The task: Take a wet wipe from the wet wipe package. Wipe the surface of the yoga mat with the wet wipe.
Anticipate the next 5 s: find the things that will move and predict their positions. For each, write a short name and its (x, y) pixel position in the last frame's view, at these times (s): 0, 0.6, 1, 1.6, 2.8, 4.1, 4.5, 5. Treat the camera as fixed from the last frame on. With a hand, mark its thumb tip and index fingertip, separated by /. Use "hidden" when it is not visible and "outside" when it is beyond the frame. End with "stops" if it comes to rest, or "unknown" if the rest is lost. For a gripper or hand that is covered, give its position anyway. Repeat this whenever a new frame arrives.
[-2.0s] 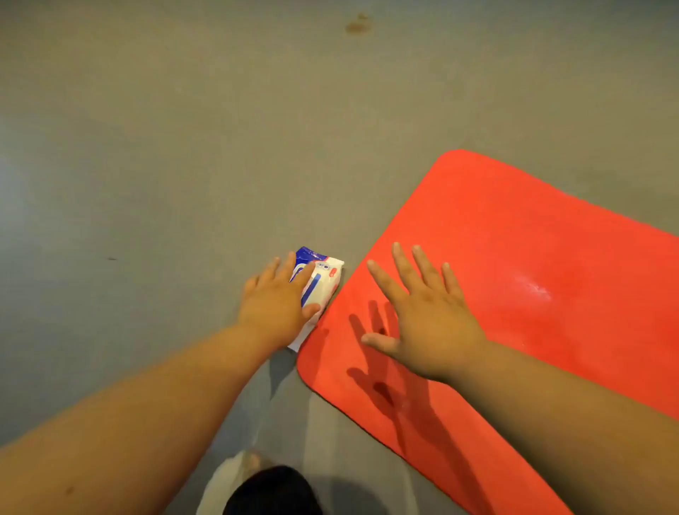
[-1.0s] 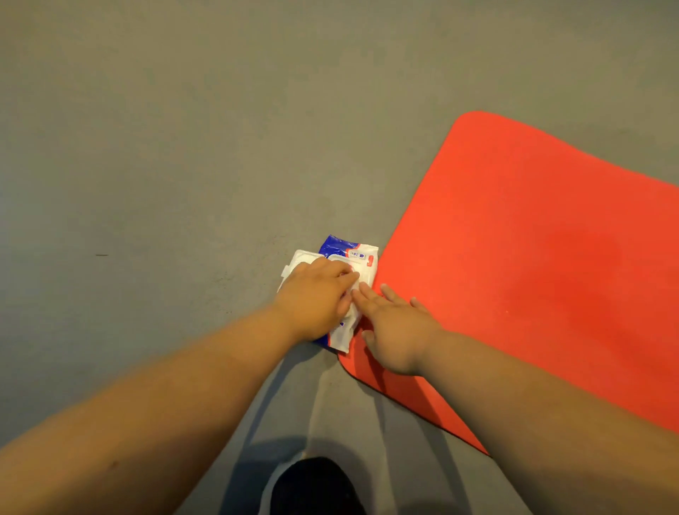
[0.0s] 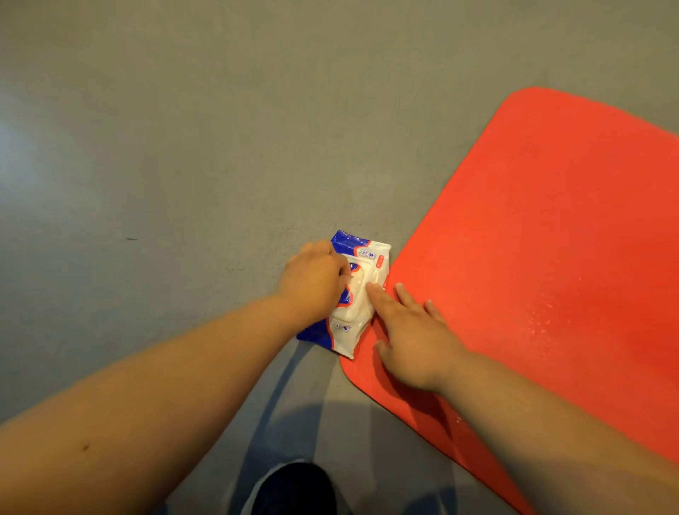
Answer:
blue and white wet wipe package: (348, 293) (342, 292) (342, 292) (342, 294) (330, 262) stops
crumpled white wet wipe: hidden hidden (337, 281) (370, 266) (396, 281) (395, 304) (389, 361) (443, 350)
left hand: (347, 263)/(343, 266) (341, 285)/(340, 287) (333, 260)/(330, 268) (335, 291)/(327, 269) (327, 366)/(331, 353) (339, 343)/(329, 339) (349, 361)/(364, 337) (372, 386)/(383, 333)
right hand: (381, 336)/(369, 278) (373, 331)/(358, 274) (367, 310)/(358, 267) (372, 282)/(382, 272) (403, 281)/(398, 285) (405, 300)/(399, 304) (400, 361)/(395, 368) (459, 351)/(444, 345)

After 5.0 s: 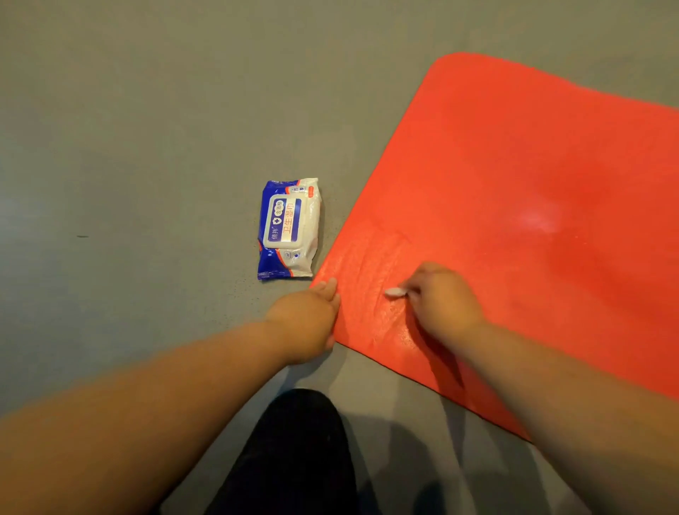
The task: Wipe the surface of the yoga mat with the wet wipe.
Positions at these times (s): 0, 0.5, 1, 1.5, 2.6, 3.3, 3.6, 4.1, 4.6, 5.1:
crumpled white wet wipe: (397, 292) (430, 237) (411, 249) (388, 301) (421, 327) (468, 275) (503, 280) (527, 284) (570, 303) (534, 330)
left hand: (337, 333)/(343, 287) (349, 318)/(362, 253) (351, 316)/(365, 252) (349, 317)/(364, 252) (347, 317)/(359, 252) (346, 315)/(360, 253) (362, 320)/(395, 274) (373, 342)/(399, 284) (377, 342)/(398, 284) (380, 340)/(400, 284)
right hand: (410, 289)/(397, 288) (441, 235)/(436, 237) (426, 245)/(423, 251) (401, 300)/(393, 301) (428, 321)/(419, 319) (488, 281)/(478, 284) (527, 286)/(512, 280) (553, 288)/(538, 283) (590, 308)/(578, 307) (544, 340)/(534, 332)

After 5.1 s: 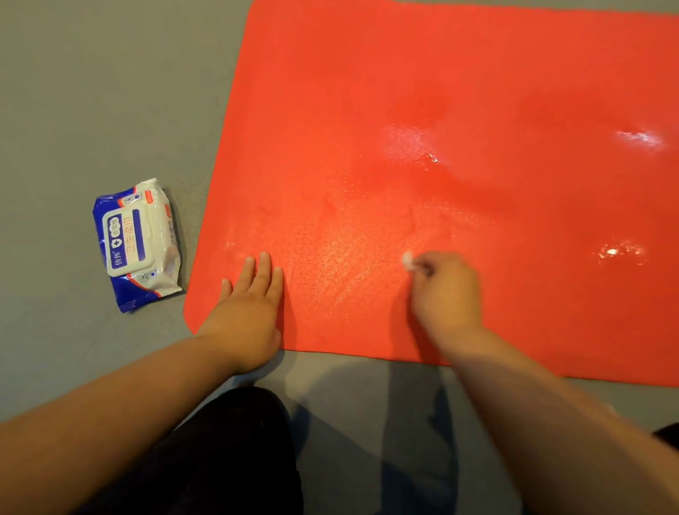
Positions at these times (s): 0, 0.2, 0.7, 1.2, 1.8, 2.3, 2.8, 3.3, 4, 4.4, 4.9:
crumpled white wet wipe: (410, 261) (325, 319) (347, 328) (358, 344) (534, 308) (504, 246) (490, 222) (467, 242) (433, 273) (438, 309) (492, 314)
left hand: (274, 325)/(278, 262) (277, 324)/(276, 261) (296, 323)/(316, 270) (296, 326)/(316, 267) (343, 309)/(358, 261) (344, 309)/(364, 248) (375, 288)/(397, 204) (340, 280)/(384, 212) (385, 294)/(396, 208) (414, 289)/(432, 202) (463, 324)/(490, 250)
right hand: (419, 268)/(411, 263) (344, 314)/(331, 308) (373, 330)/(367, 331) (382, 340)/(369, 334) (557, 313)/(555, 319) (527, 250)/(517, 249) (489, 224)/(490, 222) (488, 218)/(480, 218) (440, 262)/(436, 264) (448, 308)/(439, 307) (517, 309)/(493, 298)

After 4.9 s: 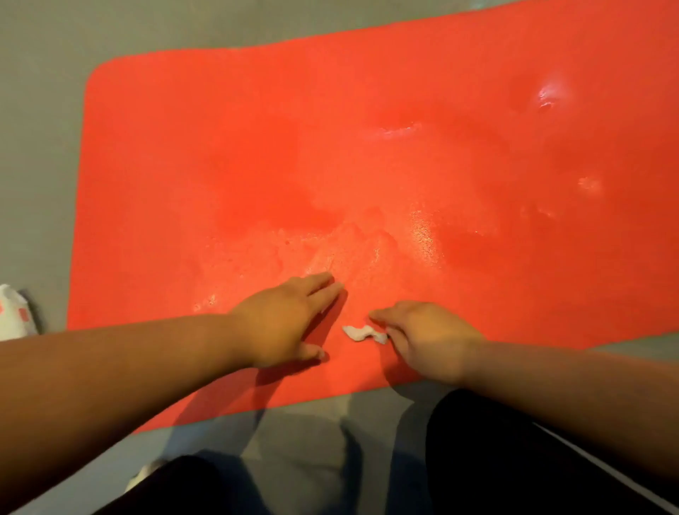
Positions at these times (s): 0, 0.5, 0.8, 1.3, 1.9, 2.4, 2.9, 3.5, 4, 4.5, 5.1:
crumpled white wet wipe: (365, 333) (377, 266) (383, 230) (407, 262) (406, 359) (357, 361) (338, 379) (317, 233) (327, 187) (318, 173) (326, 241)
left hand: (332, 355)/(347, 273) (377, 351)/(366, 345) (378, 235)/(376, 235) (401, 266)/(401, 268) (397, 361)/(399, 360) (337, 374)/(344, 370) (322, 387)/(328, 384) (310, 230)/(307, 231) (315, 183)/(321, 186) (304, 172)/(303, 173) (326, 239)/(323, 241)
right hand: (383, 324)/(366, 317) (463, 340)/(459, 265) (462, 339)/(458, 265) (469, 349)/(465, 271) (454, 324)/(437, 266) (415, 372)/(392, 306) (392, 316)/(388, 261) (402, 277)/(406, 216) (388, 258)/(390, 197) (382, 256)/(381, 195) (346, 235)/(341, 177)

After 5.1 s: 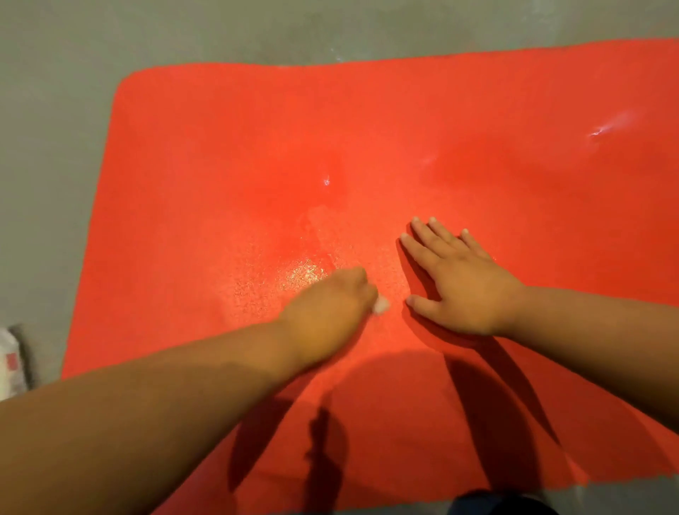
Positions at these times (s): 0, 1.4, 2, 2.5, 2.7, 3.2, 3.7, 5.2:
crumpled white wet wipe: (380, 305) (322, 273) (351, 386) (299, 308) (226, 232) (151, 210) (140, 243) (175, 270)
left hand: (382, 303)/(375, 303) (312, 274)/(309, 275) (335, 395)/(334, 396) (289, 303)/(291, 306) (205, 227)/(205, 229) (131, 210)/(131, 215) (131, 243)/(130, 246) (165, 269)/(161, 272)
right hand: (403, 298)/(401, 227) (364, 305)/(357, 242) (385, 338)/(371, 271) (331, 287)/(334, 219) (319, 287)/(322, 221) (302, 260)/(316, 193) (282, 262)/(344, 182) (213, 276)/(236, 174)

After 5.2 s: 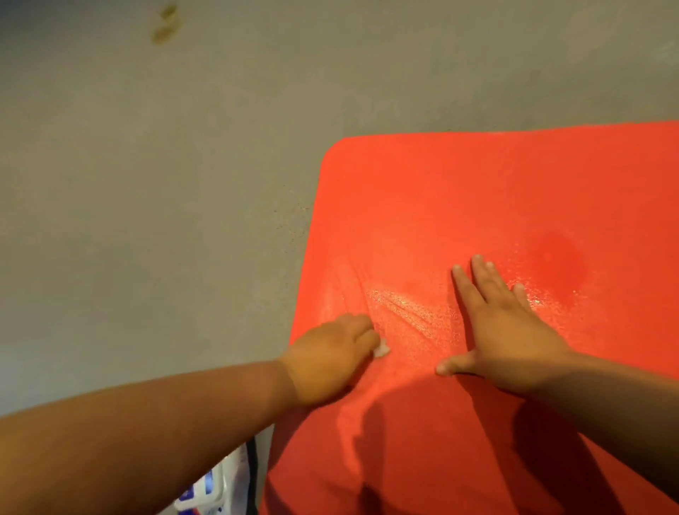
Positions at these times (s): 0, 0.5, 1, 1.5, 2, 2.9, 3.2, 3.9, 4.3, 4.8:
crumpled white wet wipe: (381, 347) (432, 347) (474, 366) (471, 308) (494, 292) (558, 288) (583, 272) (457, 226) (423, 236) hidden
left hand: (373, 344)/(367, 346) (424, 349)/(416, 348) (474, 373)/(453, 368) (461, 310)/(449, 306) (479, 294)/(472, 291) (558, 280)/(544, 287) (581, 270)/(565, 278) (462, 284)/(478, 256) (418, 280)/(403, 240) (396, 325)/(377, 222)
right hand: (430, 369)/(458, 257) (449, 376)/(473, 266) (549, 456)/(599, 343) (532, 361)/(604, 268) (532, 366)/(604, 269) (605, 348)/(626, 227) (608, 350)/(625, 229) (521, 272)/(517, 223) (434, 254)/(412, 231) (538, 236)/(523, 234)

